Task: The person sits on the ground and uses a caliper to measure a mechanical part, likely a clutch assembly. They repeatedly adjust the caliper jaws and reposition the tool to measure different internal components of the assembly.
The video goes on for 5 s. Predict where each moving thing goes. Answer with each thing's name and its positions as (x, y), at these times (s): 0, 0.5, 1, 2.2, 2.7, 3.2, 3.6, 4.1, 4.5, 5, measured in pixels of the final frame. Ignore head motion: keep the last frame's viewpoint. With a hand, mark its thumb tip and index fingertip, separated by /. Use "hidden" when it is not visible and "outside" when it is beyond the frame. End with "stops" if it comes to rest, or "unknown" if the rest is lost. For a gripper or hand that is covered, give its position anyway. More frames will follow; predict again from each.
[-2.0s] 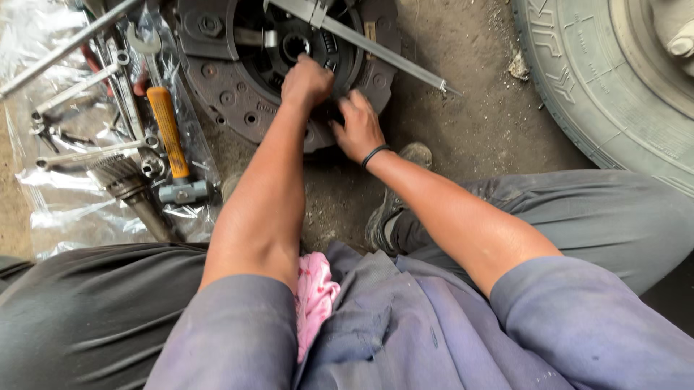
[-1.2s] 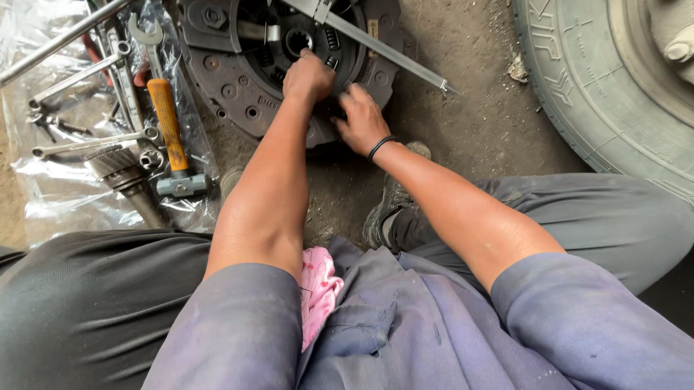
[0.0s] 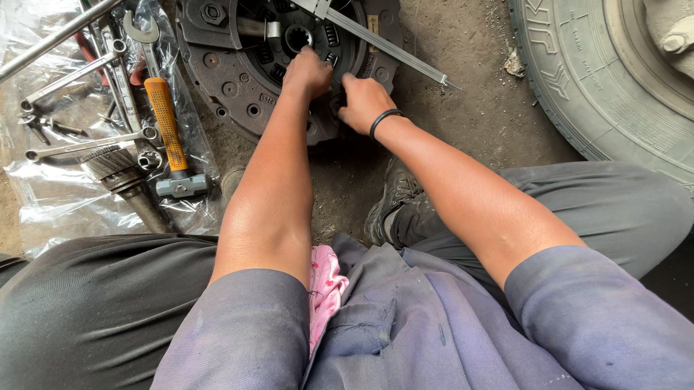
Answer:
left hand: (327, 64)/(307, 55) (322, 58)/(315, 63) (323, 54)/(312, 61) (318, 57)/(312, 64) (320, 55)/(312, 64) (323, 59)/(311, 59) (322, 63)/(311, 57) (323, 64)/(312, 58) (322, 61)/(313, 55) (297, 47)/(287, 38)
right hand: (345, 108)/(351, 91) (346, 108)/(342, 92) (346, 110)/(342, 101) (340, 104)/(338, 106) (342, 108)/(341, 109) (350, 120)/(351, 98) (338, 115)/(349, 93) (334, 113)/(349, 99) (333, 109)/(348, 96) (406, 66)/(416, 46)

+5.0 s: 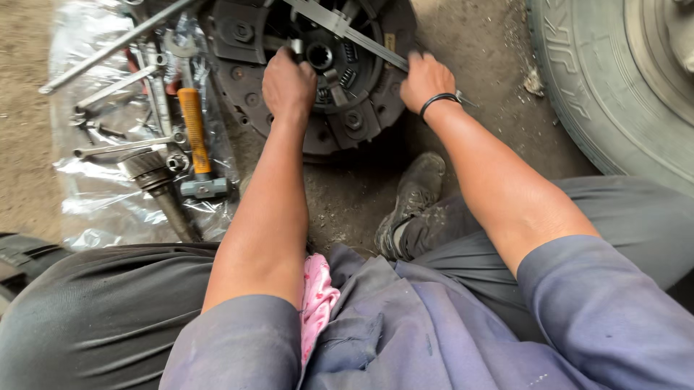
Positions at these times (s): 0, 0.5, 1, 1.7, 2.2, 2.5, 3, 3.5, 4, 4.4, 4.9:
steel vernier caliper: (363, 41) (356, 15) outside (372, 17) (362, 21) (351, 24) (344, 30) (345, 23) (315, 10) (325, 28) (327, 30)
left hand: (299, 64)/(290, 55) (288, 97)/(243, 73) (328, 119)/(258, 72) (320, 120)/(253, 73) (316, 114)/(254, 73) (319, 116)/(254, 73) (320, 118)/(254, 74) (318, 112)/(256, 72) (316, 112)/(252, 68) (322, 116)/(253, 70) (321, 118)/(252, 69)
right hand: (405, 80)/(414, 61) (421, 60)/(420, 54) outside/(388, 4) (353, 34)/(349, 37) (348, 40)/(344, 45) (343, 38)/(340, 42) (341, 41)/(337, 45) (340, 38)/(338, 40) (399, 25)/(394, 24) (385, 51)/(387, 46) (381, 57)/(383, 44)

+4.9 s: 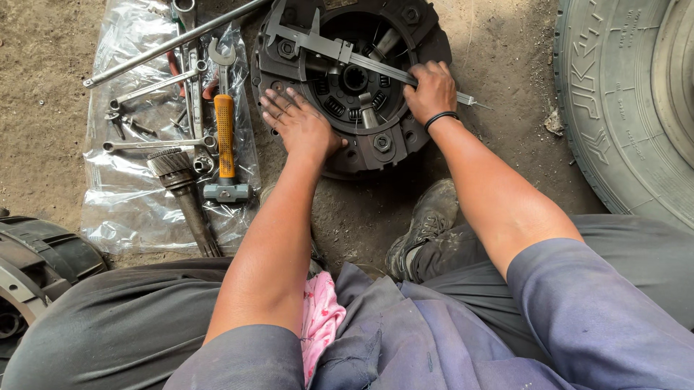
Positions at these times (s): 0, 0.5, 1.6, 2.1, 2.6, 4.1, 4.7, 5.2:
steel vernier caliper: (365, 62) (348, 75) stops
left hand: (345, 140)/(283, 88) (351, 109)/(331, 84) (361, 101)/(341, 96) (357, 99)/(335, 91) stops
right hand: (409, 86)/(413, 74) (398, 99)/(410, 84) (375, 154)/(371, 134) (367, 155)/(375, 139) (362, 152)/(374, 139) (367, 150)/(368, 140) (367, 154)/(367, 137) (372, 145)/(371, 129)

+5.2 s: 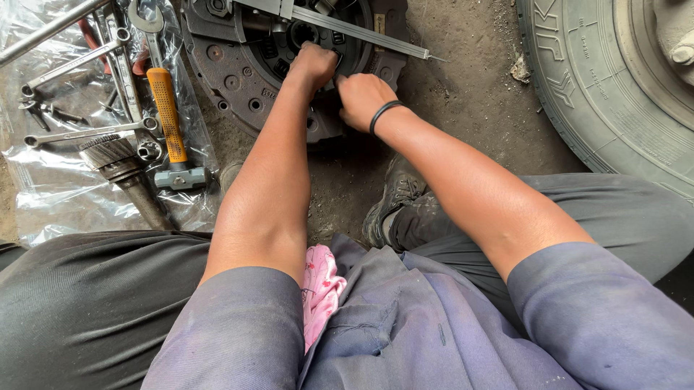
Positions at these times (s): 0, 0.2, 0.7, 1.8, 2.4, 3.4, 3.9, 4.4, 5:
steel vernier caliper: (312, 17) (312, 17) (312, 17) (312, 17) (312, 17) (312, 17) (312, 17) (312, 17) outside
left hand: (328, 53)/(307, 51) (327, 52)/(314, 53) (328, 50)/(326, 59) (330, 50)/(310, 48) (330, 51)/(309, 45) (331, 55)/(312, 46) (318, 44)/(309, 56) (347, 98)/(285, 51) (352, 106)/(294, 56)
right hand: (350, 107)/(348, 89) (349, 103)/(347, 94) (348, 102)/(345, 94) (348, 111)/(352, 92) (339, 109)/(351, 92) (342, 113)/(350, 94) (337, 91)/(355, 75) (377, 34)/(381, 22) (386, 13)/(392, 4)

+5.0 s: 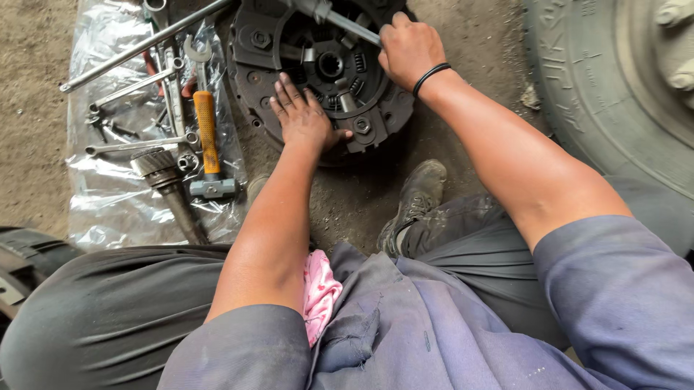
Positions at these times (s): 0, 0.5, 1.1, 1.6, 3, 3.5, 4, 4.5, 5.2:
steel vernier caliper: (347, 25) (387, 8) (373, 22) (361, 33) (338, 56) (339, 53) (336, 58) (340, 55) (332, 61)
right hand: (385, 49)/(391, 42) outside/(405, 11) (365, 18)/(374, 35) (352, 31)/(360, 35) (346, 27)/(365, 60) (352, 26)/(368, 51) (345, 31)/(362, 63) (352, 28)/(370, 60) (341, 36)/(357, 62)

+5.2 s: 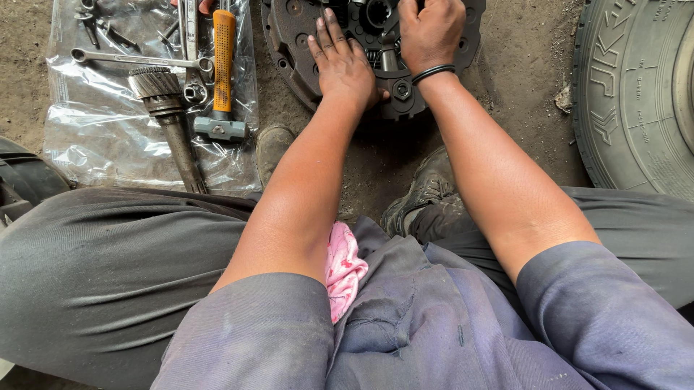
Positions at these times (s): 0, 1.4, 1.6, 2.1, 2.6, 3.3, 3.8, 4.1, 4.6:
steel vernier caliper: (395, 16) hidden outside outside outside outside stops
left hand: (386, 90)/(347, 34) (390, 93)/(349, 32) (388, 91)/(347, 30) (390, 92)/(348, 30) (389, 94)/(348, 30) (392, 31)/(370, 36) (385, 33)/(367, 30) (384, 33)/(368, 33) (379, 32)/(360, 29)

